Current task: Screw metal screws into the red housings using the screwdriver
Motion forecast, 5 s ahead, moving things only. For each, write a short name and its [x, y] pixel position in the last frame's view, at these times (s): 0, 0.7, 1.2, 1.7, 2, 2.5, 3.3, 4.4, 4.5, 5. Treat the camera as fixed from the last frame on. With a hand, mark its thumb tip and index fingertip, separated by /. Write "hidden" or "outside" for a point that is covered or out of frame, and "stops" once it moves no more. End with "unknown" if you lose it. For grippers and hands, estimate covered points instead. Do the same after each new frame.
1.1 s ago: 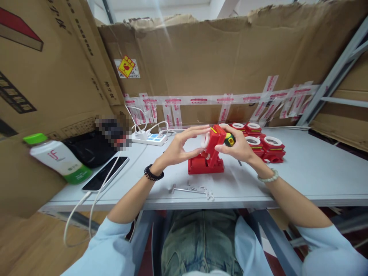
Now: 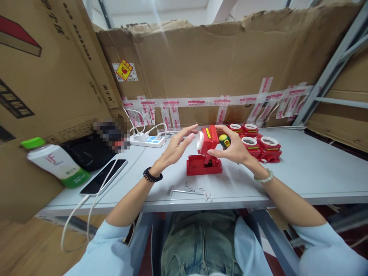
red housing cover with white ring: [208, 142] [208, 141] [208, 140] [208, 140] [212, 146] [223, 155] [203, 146] [216, 131] [217, 129] [220, 127]
green and yellow screwdriver: [225, 141] [225, 140] [224, 141] [225, 140] [227, 142] [239, 160] [225, 141] [237, 131] [239, 130] [241, 128]
round black insert: hidden hidden hidden hidden hidden [166, 155] hidden [171, 151] [178, 149] [209, 153]
left hand: [196, 137]/[200, 129] [202, 149]/[204, 128] [200, 144]/[201, 130] [201, 147]/[202, 128] [204, 153]/[206, 134] [206, 156]/[219, 146] [201, 160]/[200, 128] [172, 152]/[171, 151] [178, 150]/[177, 149] [209, 153]/[210, 153]
right hand: [207, 155]/[210, 129] [207, 154]/[210, 128] [207, 155]/[210, 128] [207, 155]/[210, 127] [210, 150]/[210, 134] [218, 137]/[217, 149] [210, 150]/[208, 134] [217, 134]/[223, 123] [219, 133]/[224, 122] [222, 130]/[227, 121]

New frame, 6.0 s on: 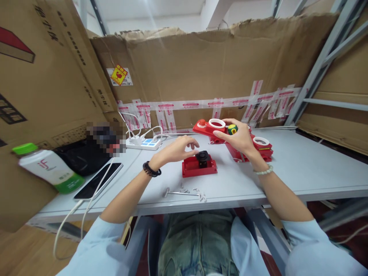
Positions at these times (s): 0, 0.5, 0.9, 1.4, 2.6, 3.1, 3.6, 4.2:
red housing cover with white ring: [213, 129] [212, 130] [212, 130] [213, 129] [212, 130] [211, 130] [211, 131] [201, 141]
green and yellow screwdriver: [232, 130] [231, 130] [231, 130] [232, 130] [230, 130] [230, 131] [230, 131] [222, 138]
left hand: [197, 151]/[197, 149] [142, 176]/[137, 171] [152, 170]/[152, 163] [201, 158]/[203, 149] [202, 160]/[205, 150] [203, 159]/[205, 151] [203, 159]/[205, 151] [197, 149]/[195, 132]
right hand: [214, 132]/[219, 122] [213, 133]/[218, 124] [213, 133]/[218, 123] [214, 134]/[219, 123] [213, 135]/[218, 124] [213, 135]/[218, 124] [213, 135]/[217, 125] [205, 145]/[207, 132]

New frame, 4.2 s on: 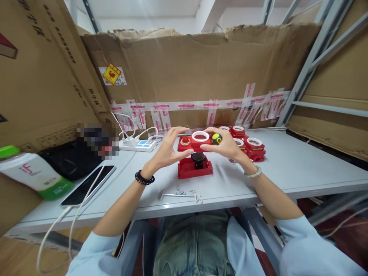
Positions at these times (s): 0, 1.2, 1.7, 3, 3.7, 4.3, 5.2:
red housing cover with white ring: [197, 142] [195, 157] [195, 159] stops
green and yellow screwdriver: [217, 139] [211, 152] [211, 152] [210, 152] [208, 151] [209, 152] [212, 153]
left hand: [193, 150]/[190, 133] [199, 166]/[198, 148] [200, 168]/[197, 151] [202, 173]/[198, 154] stops
right hand: [200, 146]/[202, 133] [203, 160]/[198, 158] [205, 160]/[199, 158] [203, 165]/[197, 149] [202, 166]/[196, 152] [203, 167]/[196, 154] [207, 169]/[200, 151]

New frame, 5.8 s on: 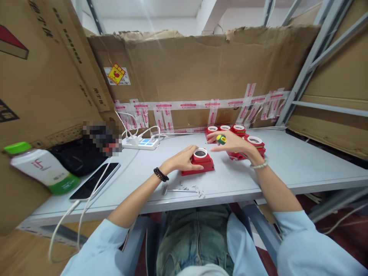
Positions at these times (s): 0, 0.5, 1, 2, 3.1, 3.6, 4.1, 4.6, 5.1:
green and yellow screwdriver: [221, 140] [225, 145] [206, 158] [206, 155] [227, 133] [225, 134] [222, 135] [221, 135] [210, 127]
small metal screw: hidden hidden hidden [186, 177] [208, 150] [207, 150] [208, 151] [207, 151] hidden
right hand: [211, 152]/[206, 141] [221, 129]/[220, 140] [201, 148]/[206, 153] [202, 144]/[205, 150] [229, 123]/[232, 129] [226, 124]/[227, 130] [221, 125]/[226, 132] [220, 126]/[223, 132] [203, 120]/[206, 113]

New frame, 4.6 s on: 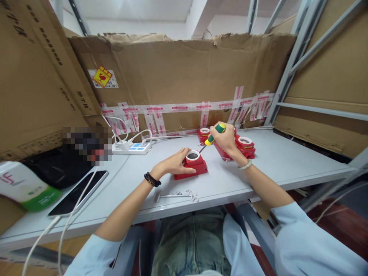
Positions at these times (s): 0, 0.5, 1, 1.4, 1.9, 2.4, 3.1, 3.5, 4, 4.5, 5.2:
green and yellow screwdriver: [212, 136] [201, 129] [198, 129] stops
right hand: [210, 127]/[214, 134] [194, 122]/[196, 115] [190, 126]/[192, 119] [191, 127]/[191, 118] [192, 127]/[193, 119] [192, 127]/[192, 120] [195, 129]/[192, 118] [192, 129]/[191, 119] [197, 125]/[192, 117] [194, 125]/[190, 118] [191, 127]/[193, 121]

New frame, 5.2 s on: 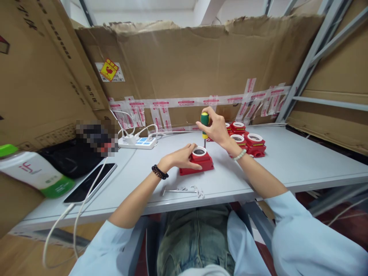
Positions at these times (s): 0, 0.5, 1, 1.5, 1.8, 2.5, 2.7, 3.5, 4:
red housing cover with white ring: [199, 156] [199, 157] [199, 157] [198, 157] [201, 161] [194, 166] [196, 164] [199, 157] [199, 157]
green and yellow screwdriver: [205, 125] [205, 126] [207, 126] [215, 119] [198, 145] [188, 156] [191, 152] [225, 127] [226, 127]
small metal screw: hidden hidden hidden hidden hidden [184, 187] [182, 185] [210, 156] [210, 157]
left hand: [202, 169]/[198, 154] [202, 169]/[198, 153] [203, 169]/[197, 154] [203, 169]/[198, 153] [203, 169]/[203, 153] [199, 166]/[206, 155] [203, 167]/[202, 156] [203, 169]/[199, 153] [203, 169]/[198, 154]
right hand: [198, 122]/[200, 116] [198, 123]/[200, 116] [200, 126]/[199, 115] [207, 116]/[214, 108] [189, 146]/[194, 132] [179, 161]/[183, 145] [181, 156]/[186, 140] [216, 124]/[225, 115] [217, 125]/[226, 116]

